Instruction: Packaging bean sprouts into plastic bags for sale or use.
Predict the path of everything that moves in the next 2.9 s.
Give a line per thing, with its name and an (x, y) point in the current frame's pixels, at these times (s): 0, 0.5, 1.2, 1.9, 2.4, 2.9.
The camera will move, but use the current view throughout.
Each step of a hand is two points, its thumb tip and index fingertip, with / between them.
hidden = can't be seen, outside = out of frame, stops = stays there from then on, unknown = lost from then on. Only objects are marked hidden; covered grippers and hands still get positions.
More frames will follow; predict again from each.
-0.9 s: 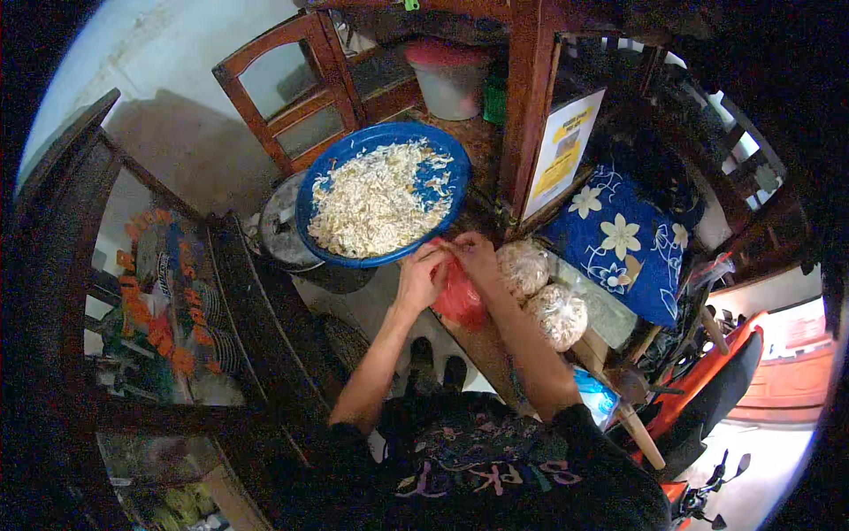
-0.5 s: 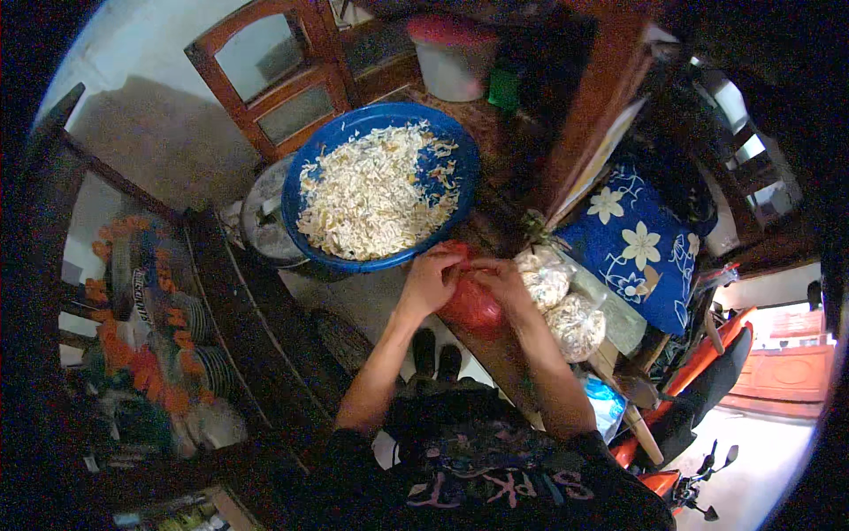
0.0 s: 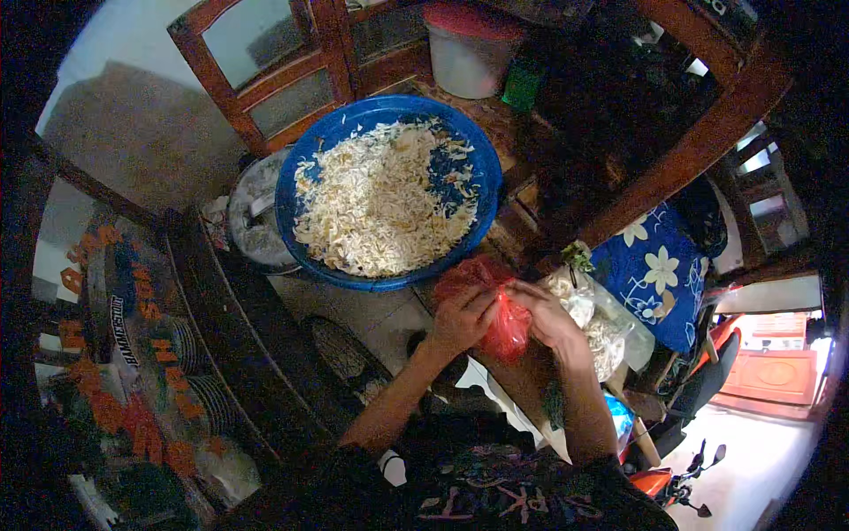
red plastic bag: (494, 311) (517, 347) outside outside outside outside
left hand: (498, 305)/(495, 293) (507, 328)/(512, 305) outside/(558, 529) outside outside outside
right hand: (515, 293)/(507, 289) (531, 336)/(539, 306) outside outside outside outside

